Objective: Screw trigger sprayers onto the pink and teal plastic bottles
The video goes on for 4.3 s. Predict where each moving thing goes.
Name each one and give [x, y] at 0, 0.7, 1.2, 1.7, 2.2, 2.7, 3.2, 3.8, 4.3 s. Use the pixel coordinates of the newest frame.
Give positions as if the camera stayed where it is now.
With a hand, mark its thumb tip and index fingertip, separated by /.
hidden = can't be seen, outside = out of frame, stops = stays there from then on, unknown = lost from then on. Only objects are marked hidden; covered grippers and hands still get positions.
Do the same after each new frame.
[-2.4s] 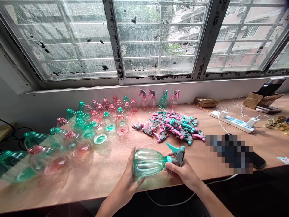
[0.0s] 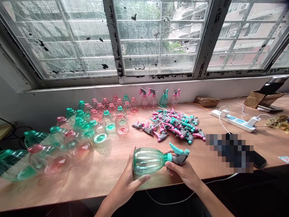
right hand: [166, 161]/[164, 156] [167, 161]/[167, 158] [167, 162]/[167, 159] [166, 162]/[167, 160] [166, 162]/[167, 160] [167, 162]/[167, 159] [166, 165]/[166, 162] [168, 163]/[169, 164] [165, 164]/[167, 165]

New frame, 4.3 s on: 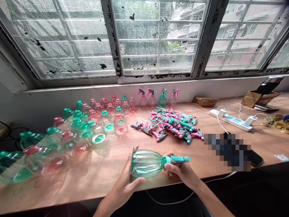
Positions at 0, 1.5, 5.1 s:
teal plastic bottle: [147, 163] [145, 164] [177, 101]
teal and grey trigger sprayer: [178, 160] [174, 167] [178, 91]
left hand: [144, 175]/[134, 147] [145, 172]/[136, 147] [123, 145]/[117, 129]
right hand: [164, 164]/[166, 165] [161, 171]/[162, 161] [174, 110]/[179, 102]

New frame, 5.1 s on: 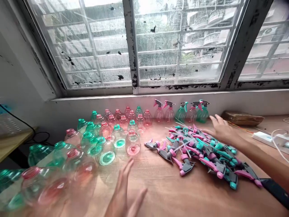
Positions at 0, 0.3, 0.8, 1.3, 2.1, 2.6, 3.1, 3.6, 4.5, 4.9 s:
pink plastic bottle: [133, 143] [133, 143] [137, 164] [152, 191] [154, 198] [173, 207] [172, 213] [171, 212] outside [172, 215]
pink and grey trigger sprayer: [165, 155] [165, 155] [165, 155] [168, 159] outside outside outside outside outside outside
left hand: [138, 176]/[132, 153] [137, 141]/[130, 126] [141, 163]/[136, 149] [158, 207]/[143, 174] [148, 201]/[146, 179] outside/[167, 190] outside/[160, 182] outside/[153, 175] outside/[150, 177] outside/[149, 175]
right hand: [203, 128]/[209, 118] [189, 169]/[178, 158] [164, 158]/[159, 149] [178, 163]/[170, 156] [242, 184]/[221, 184] [202, 174]/[196, 175] [204, 199]/[195, 200] outside/[200, 216] outside outside

